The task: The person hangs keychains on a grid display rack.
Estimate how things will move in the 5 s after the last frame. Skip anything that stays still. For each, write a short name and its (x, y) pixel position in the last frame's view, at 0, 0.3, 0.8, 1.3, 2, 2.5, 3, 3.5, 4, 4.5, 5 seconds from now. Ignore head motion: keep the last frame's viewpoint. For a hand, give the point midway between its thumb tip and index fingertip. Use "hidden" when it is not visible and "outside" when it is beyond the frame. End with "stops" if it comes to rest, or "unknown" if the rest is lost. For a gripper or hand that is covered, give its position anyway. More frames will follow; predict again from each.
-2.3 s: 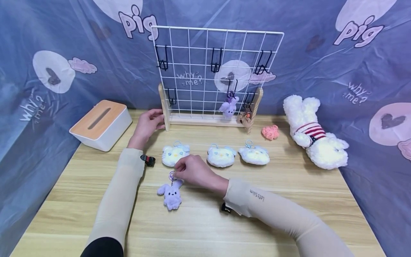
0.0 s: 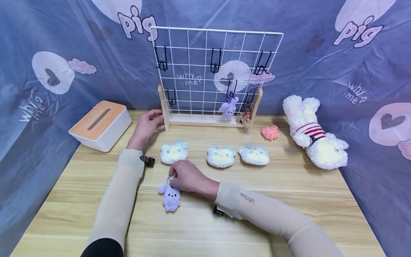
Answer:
purple bunny plush keychain: (171, 197) (171, 197) (171, 198) (171, 198) (171, 195) (170, 189) (170, 178) (170, 158) (171, 141) (172, 130) (172, 124)
right hand: (174, 182) (174, 183) (172, 185) (169, 184) (167, 180) (168, 176) (169, 165) (170, 144) (171, 124) (173, 113) (173, 108)

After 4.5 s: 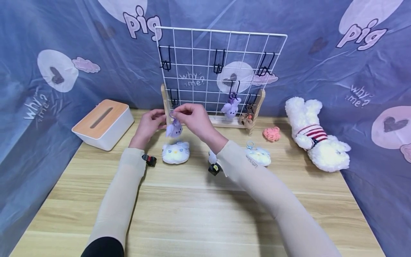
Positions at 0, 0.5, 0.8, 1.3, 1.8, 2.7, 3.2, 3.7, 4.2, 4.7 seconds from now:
purple bunny plush keychain: (175, 129) (174, 123) (174, 122) (176, 119) stops
right hand: (176, 113) (176, 108) (177, 106) (180, 103) (179, 103) (184, 103) (201, 112) (224, 122) (248, 131) (256, 135)

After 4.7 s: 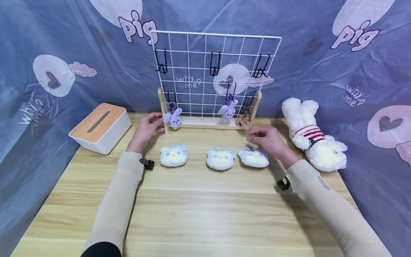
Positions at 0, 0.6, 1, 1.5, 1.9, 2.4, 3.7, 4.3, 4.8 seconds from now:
white cat-face plush keychain: (254, 158) (254, 158) (254, 159) (255, 159) (255, 159) (254, 157) (261, 129) (261, 117) (260, 103)
right hand: (253, 137) (253, 144) (252, 145) (254, 145) (254, 141) (259, 134) (271, 110) (272, 90) (274, 75)

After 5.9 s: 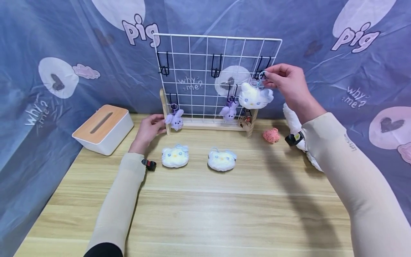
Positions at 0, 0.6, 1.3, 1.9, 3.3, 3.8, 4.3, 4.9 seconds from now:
right hand: (270, 70) (270, 69) (269, 70) (271, 72) (253, 109) (242, 118) (234, 127) (224, 138)

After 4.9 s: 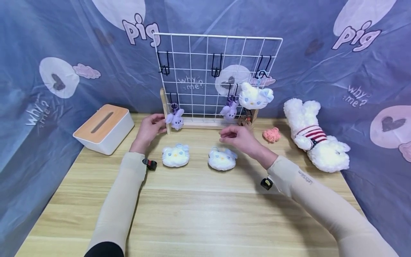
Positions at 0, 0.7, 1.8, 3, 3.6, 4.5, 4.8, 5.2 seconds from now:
white cat-face plush keychain: (222, 160) (222, 160) (222, 161) (222, 162) (221, 162) (221, 160) (220, 155) (219, 145)
right hand: (224, 138) (219, 142) (219, 151) (218, 150) (219, 146) (224, 140) (225, 138) (225, 133)

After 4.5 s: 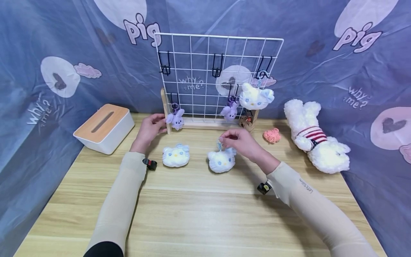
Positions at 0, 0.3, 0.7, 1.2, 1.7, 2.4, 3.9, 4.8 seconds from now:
white cat-face plush keychain: (222, 161) (220, 156) (219, 145) (218, 137) (216, 127) (216, 107) (216, 95) (215, 95)
right hand: (225, 140) (226, 138) (225, 134) (223, 123) (220, 108) (221, 81) (222, 69) (225, 72)

